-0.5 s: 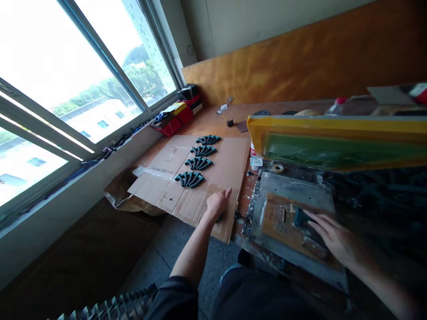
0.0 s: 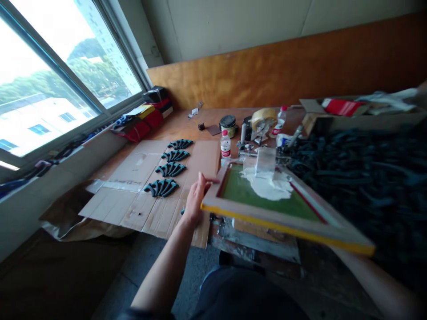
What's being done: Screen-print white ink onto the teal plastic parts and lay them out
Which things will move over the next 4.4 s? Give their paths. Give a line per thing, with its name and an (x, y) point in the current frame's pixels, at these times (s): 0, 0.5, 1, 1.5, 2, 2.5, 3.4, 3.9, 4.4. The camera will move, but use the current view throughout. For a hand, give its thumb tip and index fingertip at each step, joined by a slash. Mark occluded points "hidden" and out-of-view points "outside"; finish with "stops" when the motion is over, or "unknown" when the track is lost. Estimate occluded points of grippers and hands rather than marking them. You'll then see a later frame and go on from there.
yellow-edged screen printing frame: (266, 196) (253, 209) (252, 210) (278, 169) (280, 142) (280, 142) (254, 211) stops
ink-covered squeegee: (266, 162) (257, 201) (266, 215) (270, 148) (270, 148) (270, 148) (270, 148) (270, 218) (254, 186)
teal plastic part: hidden hidden hidden (264, 210) (231, 220) (217, 219) (184, 217) stops
left hand: (205, 175)/(219, 182) (220, 212)/(217, 203) (222, 210)/(218, 202) (208, 153)/(221, 160) (236, 213)/(242, 220) unknown
right hand: (292, 201)/(283, 195) (266, 204)/(263, 208) (267, 215)/(259, 214) (289, 181)/(292, 181) (254, 218)/(250, 217) (320, 211)/(310, 202) (275, 183)/(276, 167) (272, 217)/(269, 223) (262, 197)/(254, 186)

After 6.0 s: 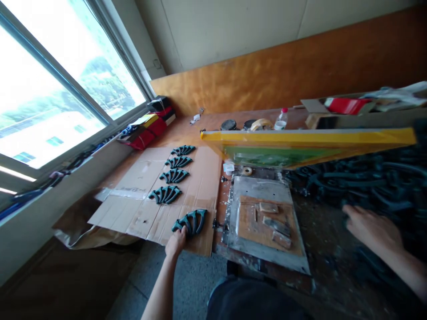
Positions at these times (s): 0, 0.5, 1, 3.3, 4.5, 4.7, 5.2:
yellow-edged screen printing frame: (284, 149) (284, 149) (255, 216) (274, 149) stops
teal plastic part: (202, 220) (202, 220) (202, 220) (202, 220) (169, 215) stops
teal plastic part: (194, 221) (194, 221) (194, 221) (194, 221) (164, 214) stops
teal plastic part: (187, 224) (187, 224) (187, 224) (187, 224) (157, 213) (159, 210) (158, 214)
teal plastic part: (179, 227) (177, 229) (177, 229) (177, 229) (149, 213) (151, 211) (152, 215)
teal plastic part: hidden (265, 216) hidden (168, 240) (143, 216) stops
left hand: (184, 232)/(186, 229) (202, 150)/(217, 150) (223, 216)/(219, 204) (172, 232)/(182, 244) (165, 224)/(161, 217) (165, 223)/(160, 214) (201, 156)/(211, 152)

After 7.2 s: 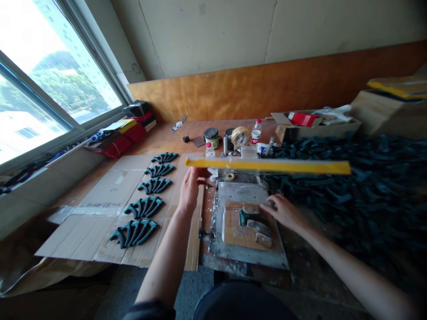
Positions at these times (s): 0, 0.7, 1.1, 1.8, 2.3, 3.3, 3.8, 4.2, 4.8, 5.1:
yellow-edged screen printing frame: (260, 166) (250, 154) (250, 154) (245, 219) (240, 219) (257, 154) (260, 154) (260, 154) (260, 154) (253, 205)
ink-covered squeegee: hidden hidden hidden (249, 185) (253, 226) hidden hidden hidden hidden (247, 171)
teal plastic part: (251, 219) (210, 228) (191, 233) (191, 229) stops
teal plastic part: hidden hidden (321, 217) hidden hidden (252, 218) (215, 222) (176, 233) (178, 233) (180, 233)
teal plastic part: hidden hidden hidden hidden hidden hidden hidden (321, 224) (248, 218) hidden
right hand: (265, 204)/(269, 203) (327, 217)/(329, 220) (320, 221)/(315, 216) (272, 197)/(267, 189) (259, 223)/(256, 227) (260, 213)/(266, 215) (253, 223)/(251, 223) (317, 225)/(322, 227) (257, 223)/(245, 215) (275, 201)/(266, 195)

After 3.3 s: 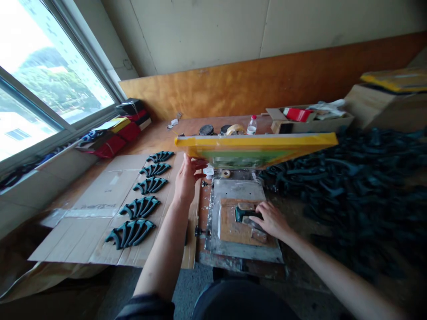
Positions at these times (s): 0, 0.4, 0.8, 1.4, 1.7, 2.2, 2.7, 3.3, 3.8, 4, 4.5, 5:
yellow-edged screen printing frame: (247, 151) (249, 151) (249, 151) (249, 151) (244, 203) (236, 216) (235, 216) (249, 163) (247, 149) (247, 149) (247, 149) (249, 183)
ink-covered squeegee: hidden hidden hidden hidden (242, 168) (241, 208) (246, 229) (242, 150) stops
teal plastic part: (247, 214) (209, 220) (172, 232) (174, 232) (175, 232) stops
teal plastic part: hidden hidden (313, 218) (243, 214) hidden hidden hidden (247, 215) (217, 223) (171, 225) (171, 228) (170, 232)
teal plastic part: hidden hidden hidden hidden hidden hidden hidden hidden hidden hidden (274, 207) (246, 215)
left hand: (186, 158)/(198, 160) (210, 217)/(215, 224) (177, 234)/(177, 241) (180, 158)/(196, 159) (189, 191)/(200, 194) (204, 221)/(202, 212) (205, 220)/(202, 213) (184, 160)/(198, 164) (218, 219)/(224, 224) (179, 223)/(185, 230) unknown
right hand: (254, 210)/(260, 211) (247, 219)/(245, 220) (310, 219)/(314, 221) (252, 219)/(240, 212) (269, 197)/(261, 191) (248, 210)/(246, 213) (251, 224)/(245, 225) (259, 204)/(264, 205) (238, 228)/(237, 226) (298, 227)/(287, 220) (276, 208)/(275, 207) (259, 215)/(250, 209)

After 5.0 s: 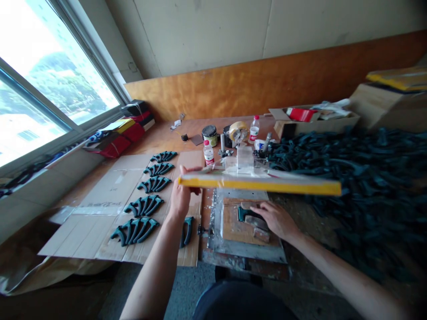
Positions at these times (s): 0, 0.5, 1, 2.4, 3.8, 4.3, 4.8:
yellow-edged screen printing frame: (252, 180) (238, 215) (239, 215) (240, 151) (246, 207) (239, 214) (239, 215)
ink-covered squeegee: (245, 158) (231, 191) (243, 215) hidden (246, 171) (245, 210) (250, 226)
teal plastic part: (249, 214) hidden hidden (221, 221) (166, 237) stops
left hand: (184, 162)/(202, 171) (207, 219)/(204, 210) (207, 219)/(204, 211) (215, 218)/(223, 225) (195, 192)/(205, 195) (207, 219)/(205, 209) (207, 218)/(205, 210)
right hand: (262, 214)/(253, 208) (245, 196)/(243, 191) (254, 218)/(248, 221) (249, 229)/(247, 226) (275, 184)/(271, 177) (252, 210)/(250, 214) (251, 223)/(250, 225)

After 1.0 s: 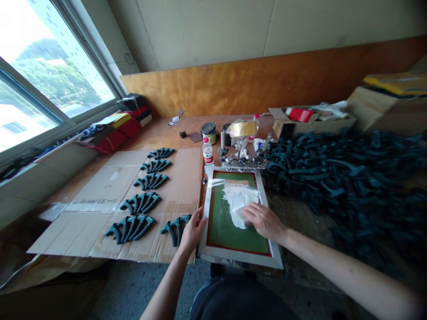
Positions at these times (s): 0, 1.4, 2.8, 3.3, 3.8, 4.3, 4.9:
yellow-edged screen printing frame: (237, 213) (241, 150) (245, 206) (237, 213) (238, 213) (250, 192) (251, 150)
ink-covered squeegee: (244, 214) hidden (245, 170) (244, 209) (249, 225) (248, 152) (248, 152)
teal plastic part: hidden (220, 220) (164, 236) stops
left hand: (205, 217)/(202, 209) (214, 217)/(222, 223) (196, 190)/(204, 193) (206, 217)/(203, 208) (206, 216)/(203, 209) (190, 178)/(202, 181) (226, 221)/(232, 228)
right hand: (253, 217)/(247, 220) (249, 228)/(246, 225) (274, 183)/(270, 177) (251, 209)/(248, 213) (250, 222)/(249, 223) unknown

